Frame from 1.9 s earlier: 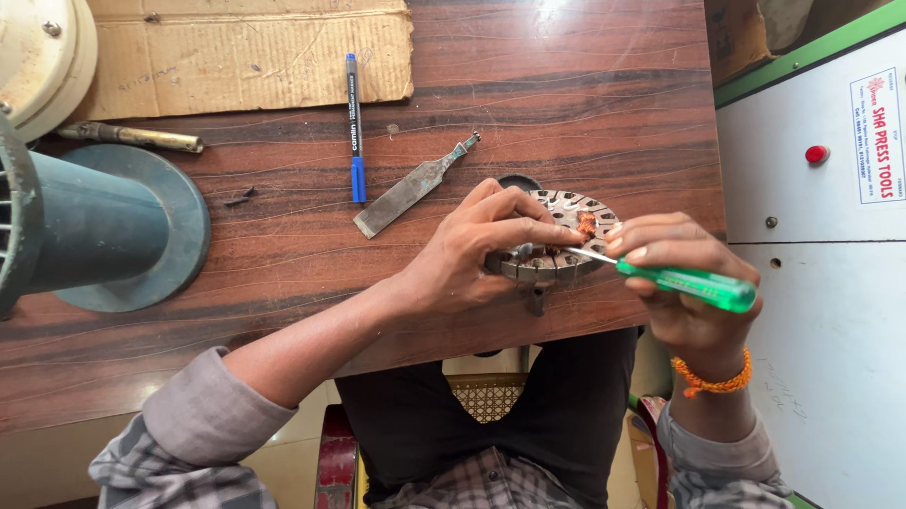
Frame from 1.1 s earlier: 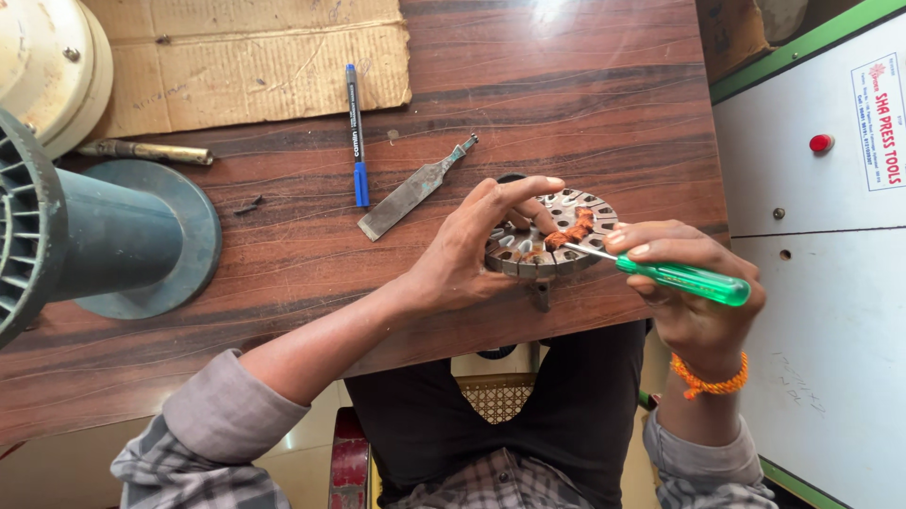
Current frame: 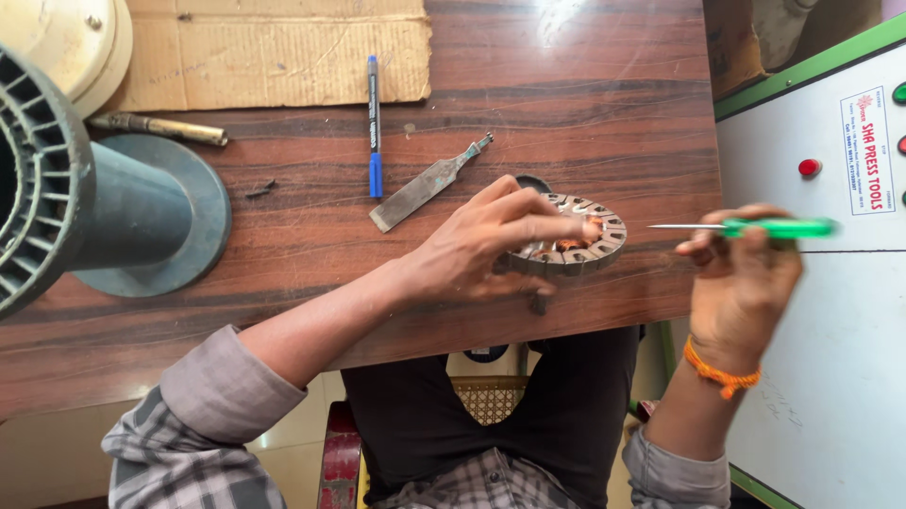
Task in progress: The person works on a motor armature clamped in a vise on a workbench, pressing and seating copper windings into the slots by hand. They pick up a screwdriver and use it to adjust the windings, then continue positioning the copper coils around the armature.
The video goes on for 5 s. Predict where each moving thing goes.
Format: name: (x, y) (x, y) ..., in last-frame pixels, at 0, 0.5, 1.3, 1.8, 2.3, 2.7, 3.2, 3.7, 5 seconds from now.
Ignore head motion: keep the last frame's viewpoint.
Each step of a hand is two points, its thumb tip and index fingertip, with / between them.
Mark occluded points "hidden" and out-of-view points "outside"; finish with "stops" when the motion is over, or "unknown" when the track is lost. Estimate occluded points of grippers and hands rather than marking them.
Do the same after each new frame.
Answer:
green-handled screwdriver: (745, 228) (662, 228) (650, 228) (653, 222) (671, 224) (639, 203) (622, 210) (635, 212) (607, 217)
round slotted motor armature with copper coils: (563, 233) (555, 233) (537, 233) (553, 227) stops
left hand: (553, 298)/(589, 229) (543, 288)/(564, 240) (520, 258)/(527, 230) (528, 278)/(538, 178) (461, 201)/(449, 170) (356, 153)/(372, 169) (370, 156)/(384, 173) (306, 158)/(369, 175) (538, 381)/(530, 374)
right hand: (747, 232)/(734, 223) (646, 222)/(648, 219) (632, 217)/(631, 219) (635, 203)/(634, 207) (670, 202)/(638, 228) (632, 203)/(621, 230) (615, 195)/(610, 204) (631, 197)/(622, 205) (529, 354)/(523, 349)

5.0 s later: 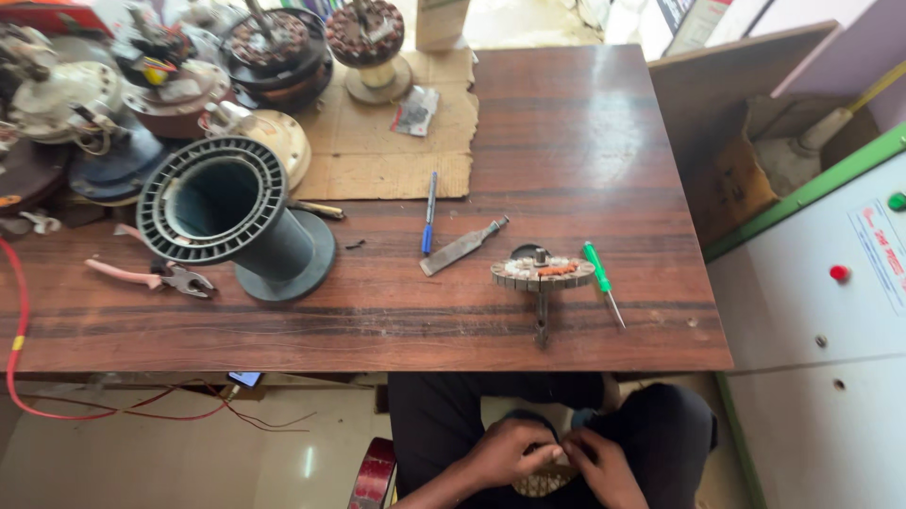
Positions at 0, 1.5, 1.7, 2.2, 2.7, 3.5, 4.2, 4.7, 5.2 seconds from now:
left hand: (561, 453)/(556, 450) (483, 363)/(486, 360) (490, 377)/(489, 372) (501, 400)/(499, 393) (503, 339)/(500, 340) (535, 307)/(548, 275) (544, 306)/(549, 278) (546, 310)/(549, 279) (563, 262)/(564, 253)
right hand: (556, 429)/(551, 426) (549, 389)/(555, 388) (533, 386)/(539, 384) (544, 445)/(546, 437) (553, 327)/(558, 320) (593, 323)/(595, 320) (557, 251)/(561, 252) (558, 237)/(561, 237) (572, 222)/(578, 222)

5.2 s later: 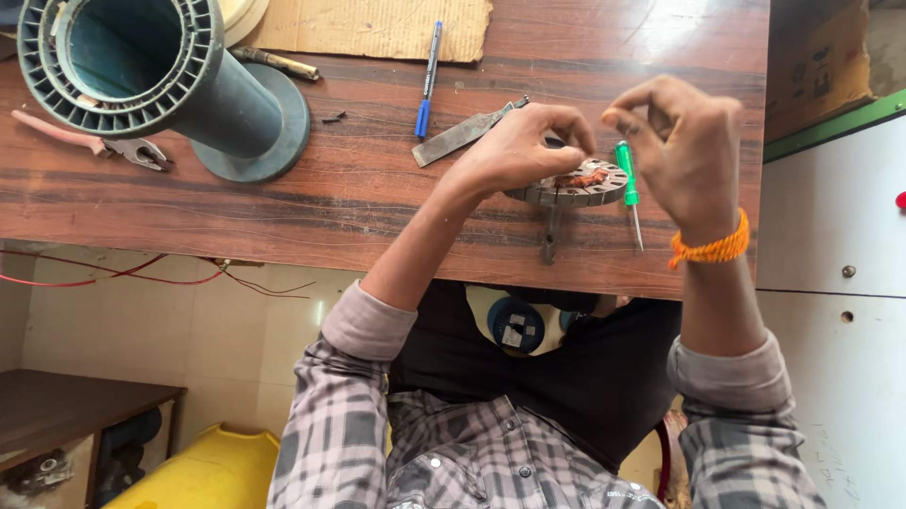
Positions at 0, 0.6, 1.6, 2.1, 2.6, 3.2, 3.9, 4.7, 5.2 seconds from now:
black marker pen with blue end: (430, 76) (430, 76) (435, 79) (610, 373) (664, 267) (673, 230) (612, 304) (562, 293) (410, 146)
blue marker cap: (422, 119) (422, 119) (394, 97) (445, 157) (509, 231) (539, 220) (497, 253) (504, 283) (375, 154)
left hand: (585, 158)/(588, 145) (555, 175)/(567, 173) (409, 98)/(399, 87) (511, 349)/(521, 337) (537, 259)/(525, 217) (560, 223)/(568, 192) (490, 236)/(510, 252) (487, 262)/(500, 274) (363, 150)/(367, 144)
right hand: (607, 105)/(615, 106) (563, 228)/(569, 227) (594, 292)/(591, 290) (543, 350)/(542, 331) (597, 245)/(618, 214) (584, 223)/(588, 202) (566, 292)/(578, 275) (521, 290)/(536, 272) (540, 225)/(544, 219)

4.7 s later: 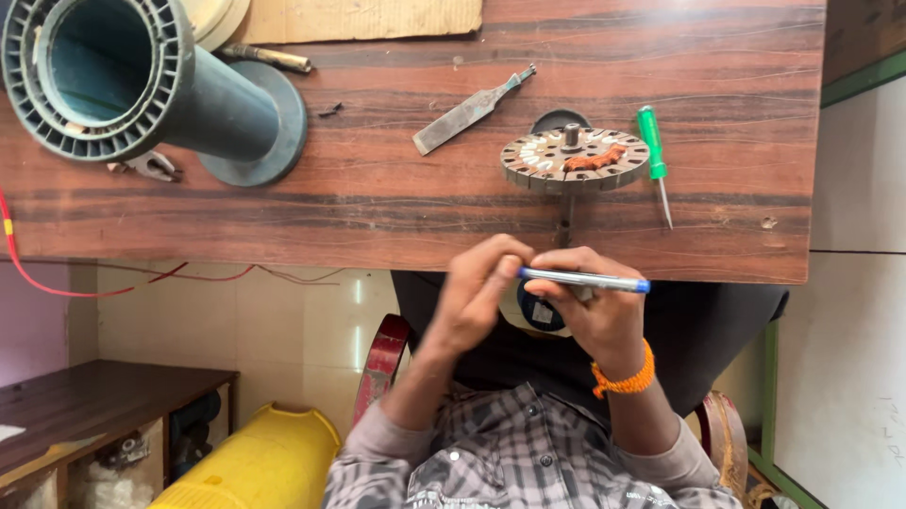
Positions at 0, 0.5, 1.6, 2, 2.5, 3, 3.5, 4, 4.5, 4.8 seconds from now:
black marker pen with blue end: (583, 279) (414, 130) (412, 161) stops
blue marker cap: (520, 271) (377, 142) (372, 169) stops
left hand: (500, 251)/(516, 261) (364, 139)/(368, 132) (574, 202)/(578, 155) (578, 204)/(579, 154) (591, 133)/(599, 128) (579, 155)/(590, 146) (573, 238)/(592, 177) (561, 206)/(578, 153) (549, 197)/(580, 151) (559, 187)/(584, 154)
right hand: (538, 278)/(554, 257) (554, 208)/(560, 200) (620, 178)/(631, 167) (609, 113)/(614, 108) (620, 129)/(634, 120) (582, 240)/(585, 241) (652, 261)/(658, 254) (571, 205)/(574, 194) (623, 189)/(619, 183) (623, 105)/(617, 103)

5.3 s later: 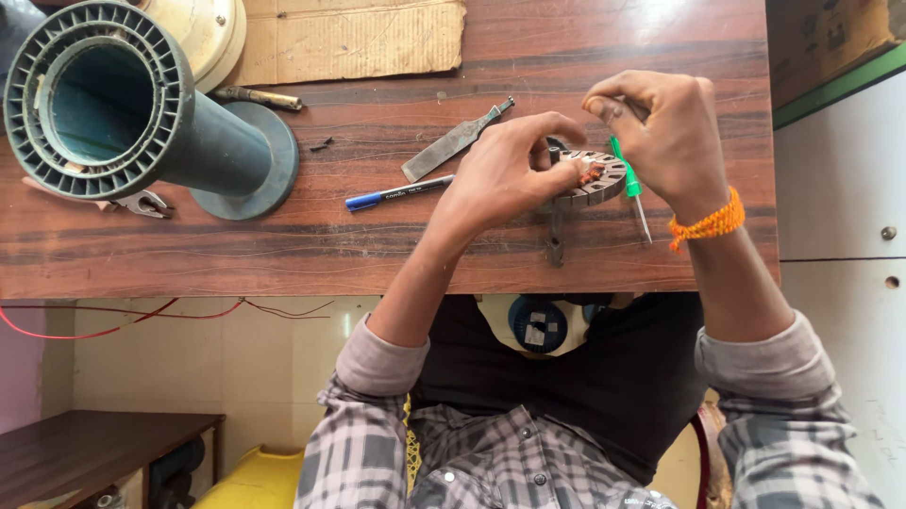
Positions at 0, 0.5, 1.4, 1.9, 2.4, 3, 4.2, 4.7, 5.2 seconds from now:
round slotted motor armature with copper coils: (569, 178) (560, 181) hidden hidden hidden (549, 175) stops
left hand: (574, 170)/(571, 139) (544, 184)/(551, 174) (537, 310)/(541, 303) (583, 317)/(590, 306) (562, 308)/(568, 297) (561, 224)/(554, 166) (548, 209)/(548, 173) stops
right hand: (594, 100)/(585, 93) (559, 218)/(564, 214) (634, 211)/(628, 200) unknown

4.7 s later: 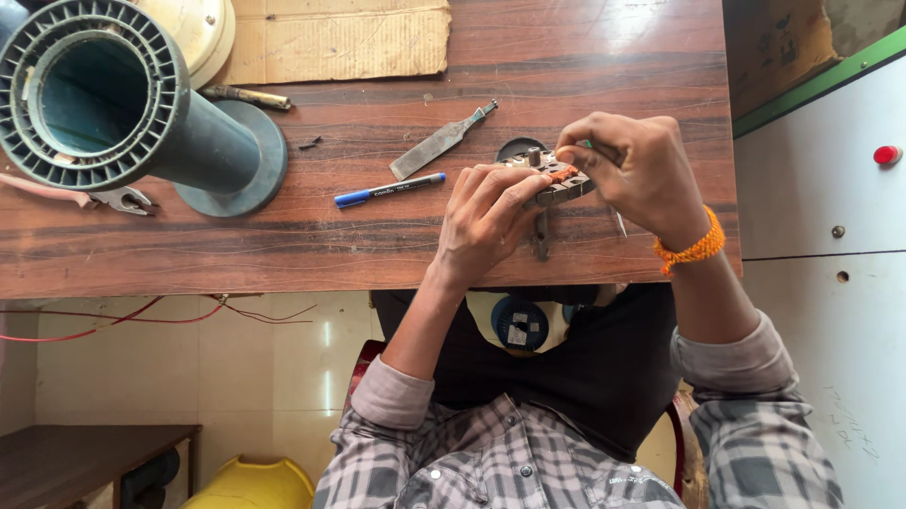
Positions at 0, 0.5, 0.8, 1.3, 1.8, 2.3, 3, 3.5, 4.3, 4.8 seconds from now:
left hand: (542, 209)/(546, 175) (545, 208)/(545, 176) (546, 207)/(542, 178) (547, 207)/(543, 179) (553, 157)/(538, 126) (534, 177)/(539, 172) (550, 221)/(556, 178) (535, 207)/(548, 171) stops
right hand: (559, 149)/(560, 144) (575, 154)/(576, 149) (581, 172)/(585, 157) (566, 123)/(571, 117) (551, 97)/(557, 88) (550, 191)/(556, 177) (570, 232)/(564, 222) (579, 198)/(582, 191) (574, 184)/(572, 175) (566, 174)/(556, 165)

